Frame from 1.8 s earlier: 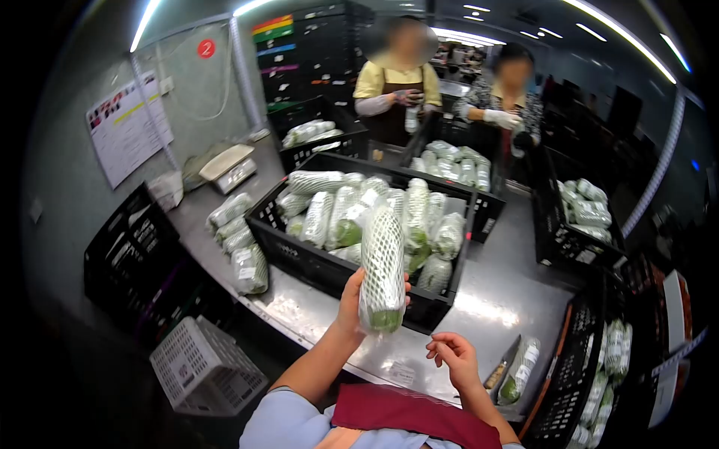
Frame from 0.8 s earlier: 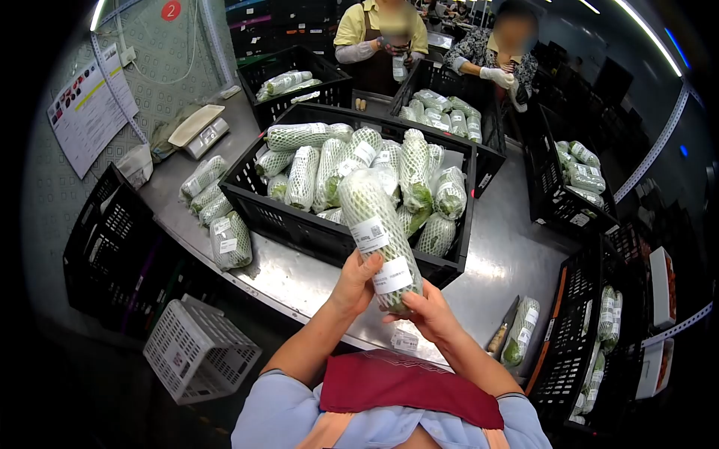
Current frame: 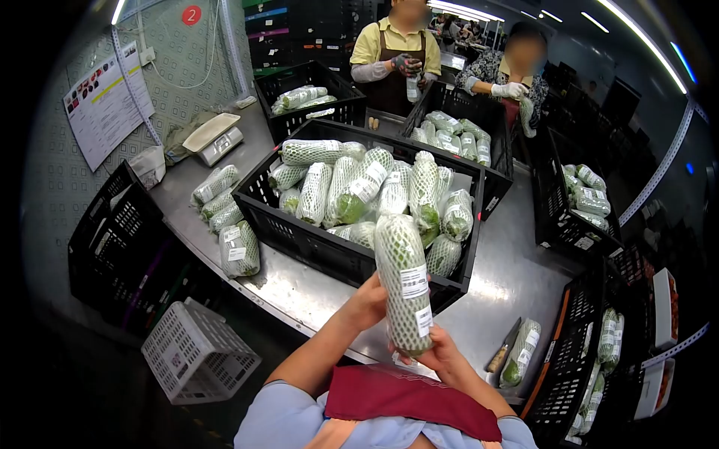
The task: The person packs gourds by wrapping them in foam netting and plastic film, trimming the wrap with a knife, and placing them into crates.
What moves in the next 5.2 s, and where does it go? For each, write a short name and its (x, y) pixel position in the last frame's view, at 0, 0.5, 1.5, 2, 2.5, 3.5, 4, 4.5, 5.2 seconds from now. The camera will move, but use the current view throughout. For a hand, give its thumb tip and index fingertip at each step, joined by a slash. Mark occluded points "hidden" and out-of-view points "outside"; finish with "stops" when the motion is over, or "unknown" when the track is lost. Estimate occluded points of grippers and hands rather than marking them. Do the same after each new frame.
netted green gourd in film: (403, 284) (357, 253) hidden hidden hidden hidden hidden hidden hidden
netted green gourd in film: (611, 337) (611, 337) (611, 337) (611, 337) (614, 330) (573, 328) (494, 341) (493, 355) (472, 347)
left hand: (390, 286)/(417, 266) (335, 263)/(360, 238) (383, 103)/(390, 103) (516, 282)/(518, 281) (526, 335)/(524, 335) (539, 314)/(541, 305) (495, 346)/(504, 321) (496, 363)/(511, 342) (477, 324)/(472, 327)
right hand: (432, 327)/(395, 317) (424, 317)/(389, 314) (556, 343)/(549, 335) (605, 372)/(606, 373) (607, 334)/(616, 341) (567, 361)/(570, 341) (466, 367)/(482, 345) (464, 365)/(474, 346) (460, 373)/(472, 348)

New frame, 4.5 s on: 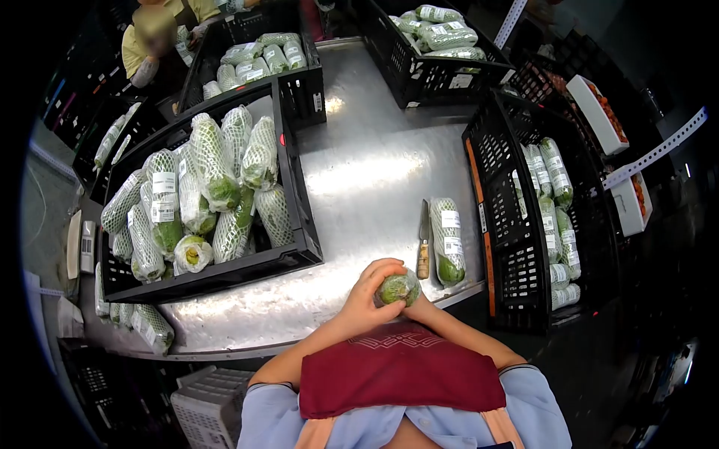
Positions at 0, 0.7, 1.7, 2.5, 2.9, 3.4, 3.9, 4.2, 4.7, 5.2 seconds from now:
netted green gourd in film: (397, 288) (367, 291) (368, 285) (373, 286) (377, 277) (390, 265) (386, 268) (388, 267) (381, 265) (372, 235)
left hand: (400, 304)/(403, 271) (350, 269)/(351, 272) (333, 263)/(342, 261) (355, 270)/(346, 269) (361, 210)/(361, 219) (369, 202)/(374, 210) (372, 233)/(375, 229) (373, 233)/(376, 229) (368, 232)/(366, 224) (365, 208)/(348, 187)
right hand: (380, 303)/(380, 274) (382, 314)/(379, 279) (386, 311)/(380, 277) (388, 312)/(381, 279) (396, 295)/(376, 268) (387, 229)/(385, 230) (383, 232)/(382, 222) (387, 247)/(384, 229) (388, 278)/(388, 250) (382, 284)/(388, 239)

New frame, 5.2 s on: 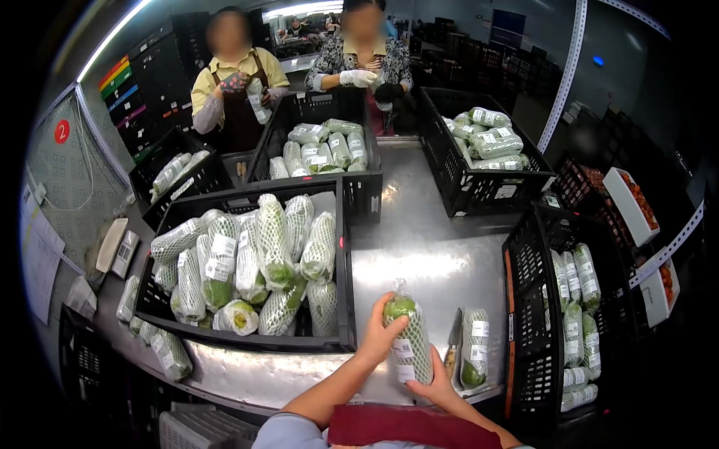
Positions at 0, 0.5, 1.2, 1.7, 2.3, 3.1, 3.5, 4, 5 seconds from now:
netted green gourd in film: (408, 340) (395, 359) (356, 375) (417, 323) (439, 320) (186, 244) (190, 250) (194, 257) (194, 257)
netted green gourd in film: (586, 276) (586, 276) (586, 276) (586, 276) (586, 276) (586, 276) (586, 276) (586, 269) (416, 350)
left hand: (406, 316)/(394, 294) (378, 342)/(369, 310) (329, 367)/(325, 325) (420, 305)/(410, 282) (427, 287)/(432, 279) (191, 272)/(180, 242) (232, 281)/(224, 259) (370, 374)/(373, 360) (425, 372)/(405, 328)
right hand: (408, 382)/(421, 343) (397, 408)/(413, 361) (359, 425)/(375, 378) (404, 373)/(430, 339) (425, 366)/(455, 332) (417, 401)/(409, 383) (614, 328)/(612, 324) (583, 296)/(599, 281) (588, 311)/(584, 287)

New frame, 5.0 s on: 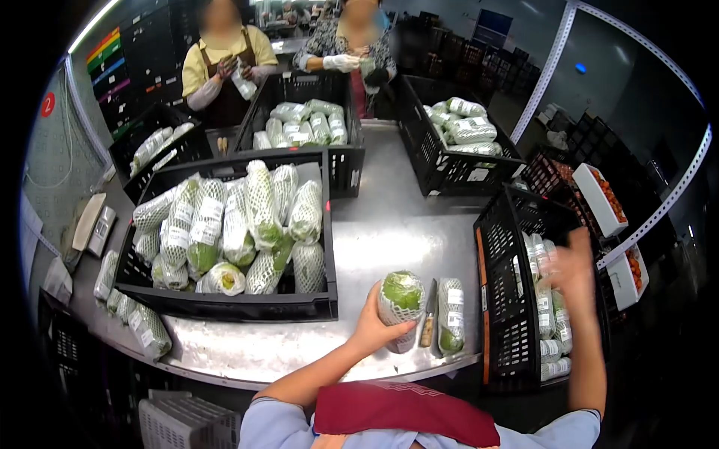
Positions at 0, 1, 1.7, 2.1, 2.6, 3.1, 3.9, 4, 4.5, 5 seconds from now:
netted green gourd in film: (401, 306) (379, 292) (388, 302) (388, 305) (393, 305) (396, 305) (403, 316) (396, 308) (387, 319) (367, 308)
left hand: (413, 324)/(392, 283) (396, 303)/(368, 280) (399, 313)/(377, 288) (401, 319)/(377, 291) (402, 319)/(382, 292) (403, 320)/(385, 292) (411, 329)/(390, 295) (410, 325)/(383, 289) (375, 296)/(372, 267) (358, 316)/(372, 294)
right hand: (559, 264)/(554, 247) (396, 311)/(398, 301) (398, 321)/(403, 312) (397, 325)/(400, 317) (404, 325)/(404, 312) (407, 323)/(410, 313) (420, 341)/(434, 314) (410, 348)/(425, 309) (399, 367)/(398, 319) (403, 343)/(362, 321)

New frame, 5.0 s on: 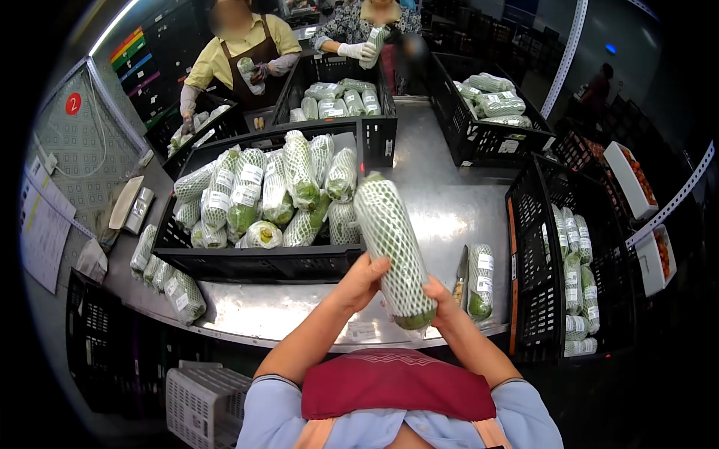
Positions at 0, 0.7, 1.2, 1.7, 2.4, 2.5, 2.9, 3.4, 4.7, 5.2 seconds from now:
netted green gourd in film: (394, 253) (340, 209) (188, 141) (193, 174) (193, 191) stops
netted green gourd in film: hidden hidden hidden hidden hidden hidden hidden (539, 226) (615, 253) (519, 239)
left hand: (385, 257)/(400, 243) (324, 182)/(352, 181) (198, 164)/(183, 158) (193, 181)/(190, 175) (375, 258)/(375, 246) (383, 259)/(380, 247) (393, 274)/(390, 264) (404, 277)/(402, 266) (469, 291)/(470, 285) (478, 278)/(482, 242)
right hand: (427, 287)/(390, 270) (369, 213)/(335, 215) (429, 267)/(415, 267) (602, 236)/(600, 233) (533, 208)/(533, 205) (526, 201)/(530, 204) (527, 196)/(527, 194) (524, 211)/(526, 202) (617, 257)/(629, 234) (517, 264)/(530, 211)

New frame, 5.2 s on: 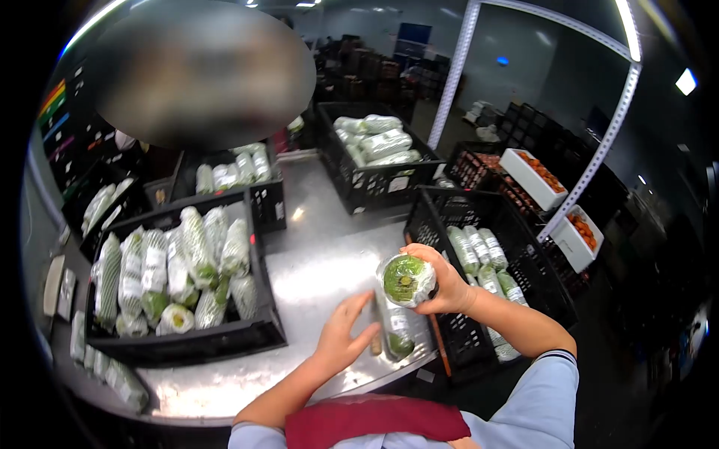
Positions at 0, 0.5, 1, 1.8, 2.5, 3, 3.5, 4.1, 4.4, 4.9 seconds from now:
netted green gourd in film: (407, 282) (351, 327) (339, 338) (332, 340) (336, 333) (329, 328) (328, 325) (326, 321) (344, 323) (351, 331)
left hand: (376, 326)/(371, 294) (358, 346)/(337, 313) (348, 354)/(326, 324) (346, 357)/(324, 328) (338, 343)/(332, 321) (328, 335)/(324, 315) (322, 320)/(323, 309) (317, 300)/(308, 292) (329, 300)/(333, 290) (338, 309)/(335, 294)
right hand: (413, 304)/(410, 255) (362, 345)/(344, 305) (354, 352)/(335, 320) (343, 344)/(343, 340) (346, 323)/(347, 324) (336, 315)/(335, 316) (335, 310)/(333, 310) (339, 343)/(346, 314) (358, 346)/(350, 329) (370, 352)/(351, 337)

